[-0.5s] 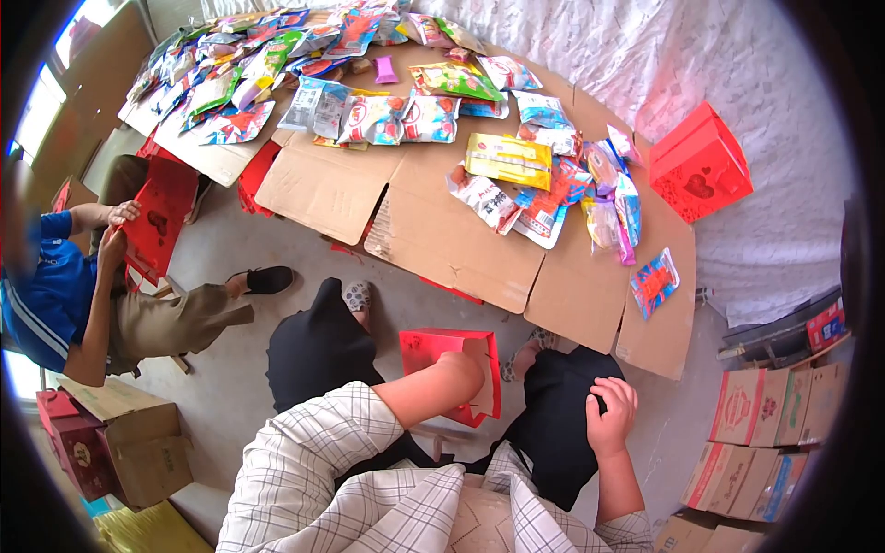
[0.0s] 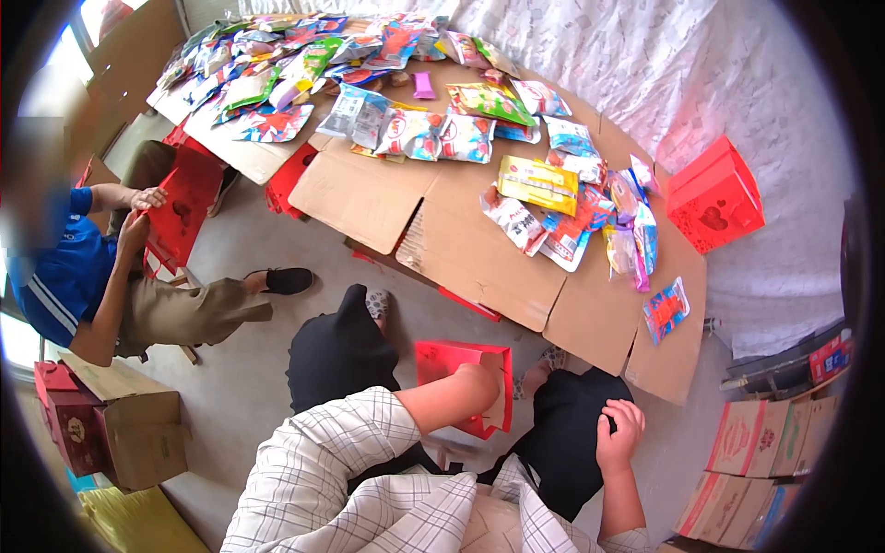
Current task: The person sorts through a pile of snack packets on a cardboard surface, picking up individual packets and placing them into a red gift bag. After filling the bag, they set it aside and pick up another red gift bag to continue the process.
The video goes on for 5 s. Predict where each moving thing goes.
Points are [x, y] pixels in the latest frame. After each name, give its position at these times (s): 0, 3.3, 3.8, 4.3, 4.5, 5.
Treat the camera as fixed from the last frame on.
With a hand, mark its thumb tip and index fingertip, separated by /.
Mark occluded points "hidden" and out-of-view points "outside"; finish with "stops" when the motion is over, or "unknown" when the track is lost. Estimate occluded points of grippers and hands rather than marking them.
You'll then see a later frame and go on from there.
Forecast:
red paper gift bag: [465, 382] hidden hidden [483, 380] [477, 381] [474, 384]

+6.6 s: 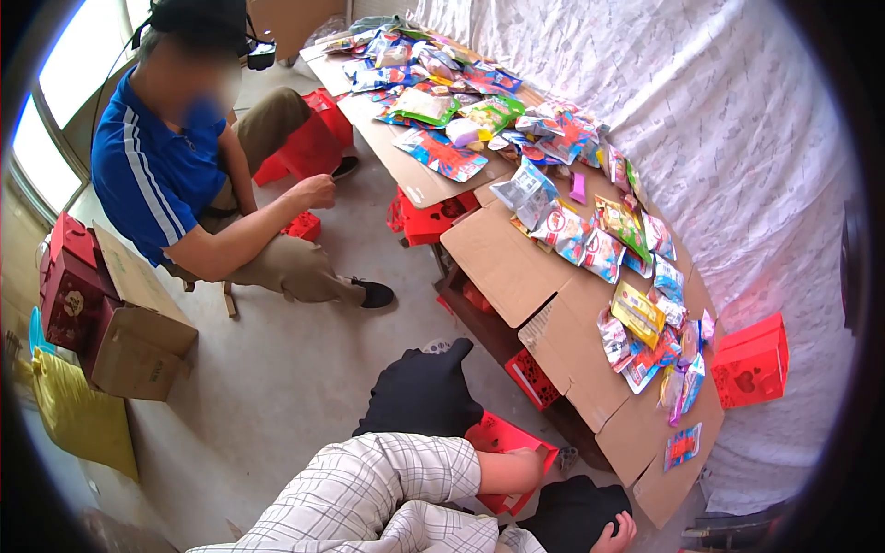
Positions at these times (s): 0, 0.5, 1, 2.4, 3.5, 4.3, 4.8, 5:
red paper gift bag: [512, 456] [513, 457] [511, 456] [541, 475] [520, 452] stops
left hand: [506, 491]/[513, 483] [508, 491]/[516, 481] [506, 490]/[518, 478] [550, 466]/[552, 463] [461, 519]/[470, 508] [463, 392]/[462, 378] [437, 424]/[437, 386] [458, 469]/[465, 428]
right hand: [611, 523]/[620, 515] [611, 523]/[620, 515] [612, 522]/[621, 514] [615, 516]/[618, 512] [621, 540]/[622, 540] [620, 543]/[621, 543] [619, 542]/[629, 537] [615, 547]/[629, 538]

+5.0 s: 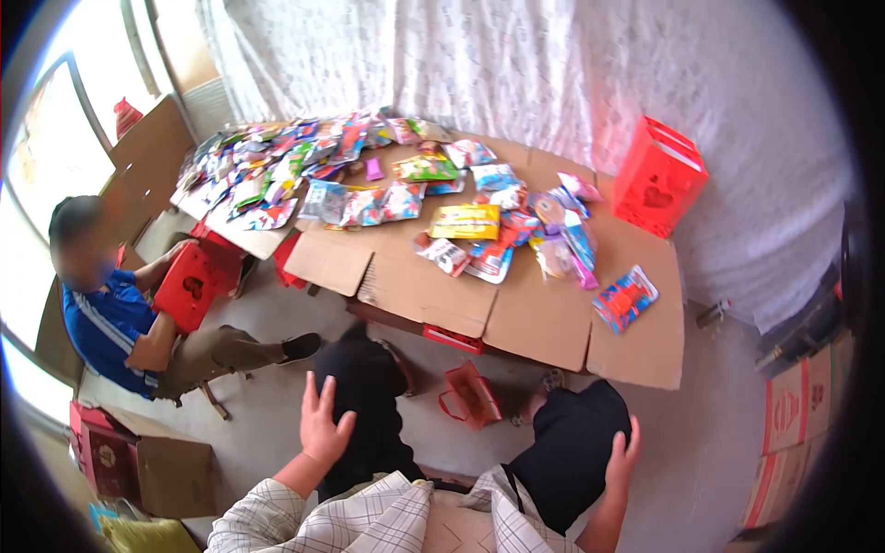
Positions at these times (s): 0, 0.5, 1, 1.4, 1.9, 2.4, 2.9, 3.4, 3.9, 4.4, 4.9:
left hand: [352, 417]/[330, 379] [394, 424]/[387, 386] [406, 428]/[405, 390] stops
right hand: [620, 436]/[633, 418] [590, 441]/[615, 419] [578, 435]/[601, 412] [576, 435]/[599, 413] [575, 431]/[598, 409] [571, 428]/[592, 405] [565, 429]/[589, 405] [579, 424]/[600, 406] [613, 416]/[616, 410] [569, 424]/[573, 418] [559, 445]/[566, 430]

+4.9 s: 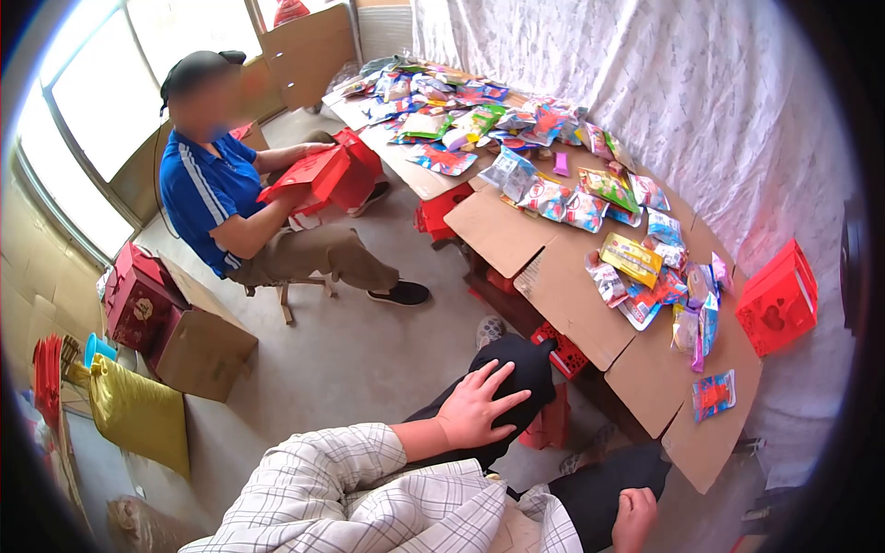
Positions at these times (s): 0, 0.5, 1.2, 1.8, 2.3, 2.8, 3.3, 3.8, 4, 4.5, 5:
left hand: [510, 426]/[531, 393] [514, 403]/[524, 360] [540, 338]/[537, 341] [519, 434]/[524, 425] [508, 490]/[509, 485] [539, 396]/[559, 372] [545, 397]/[562, 375] [552, 400]/[570, 377] [551, 399]/[570, 376] unknown
right hand: [619, 498]/[627, 487] [569, 459]/[576, 446] [550, 467]/[556, 454] [548, 464]/[555, 454] [546, 464]/[555, 458] [543, 465]/[551, 457] [529, 460]/[531, 455] [507, 464]/[505, 458] [505, 463]/[504, 460] [507, 468]/[507, 462] [510, 470]/[511, 464]

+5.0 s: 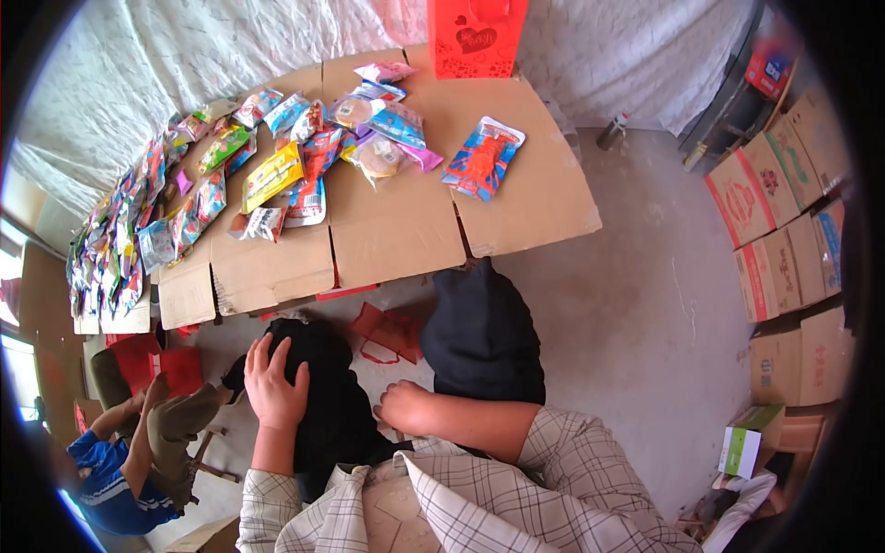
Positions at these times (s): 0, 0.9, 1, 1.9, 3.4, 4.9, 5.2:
right hand: [393, 421]/[390, 414] [391, 432]/[379, 431] [403, 423]/[394, 415] [387, 423]/[380, 415] stops

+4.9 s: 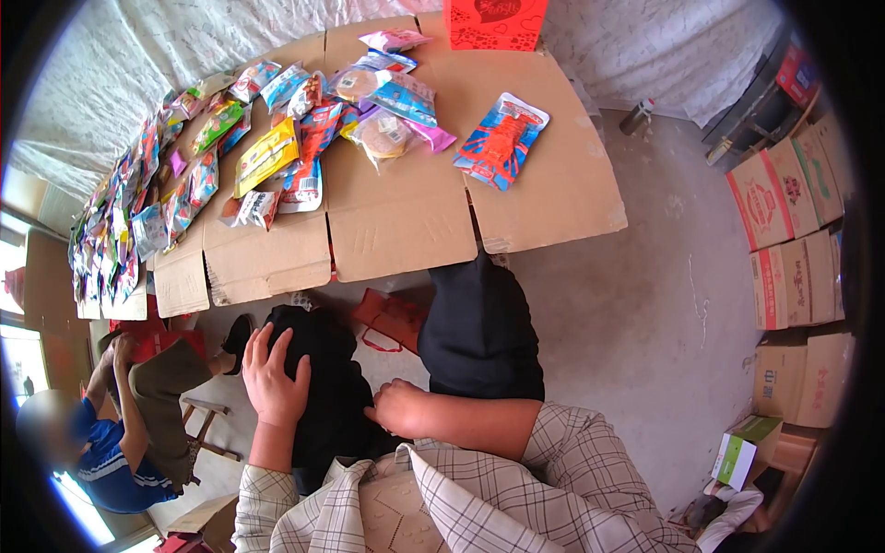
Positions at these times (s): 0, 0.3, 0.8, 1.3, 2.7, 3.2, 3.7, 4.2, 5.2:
right hand: [389, 426]/[379, 412] [386, 420]/[378, 410] [387, 420]/[378, 411] [389, 422]/[377, 411] [396, 428]/[376, 411] [395, 428]/[378, 410] [397, 428]/[379, 410] [413, 418]/[406, 410] [414, 416]/[405, 401]

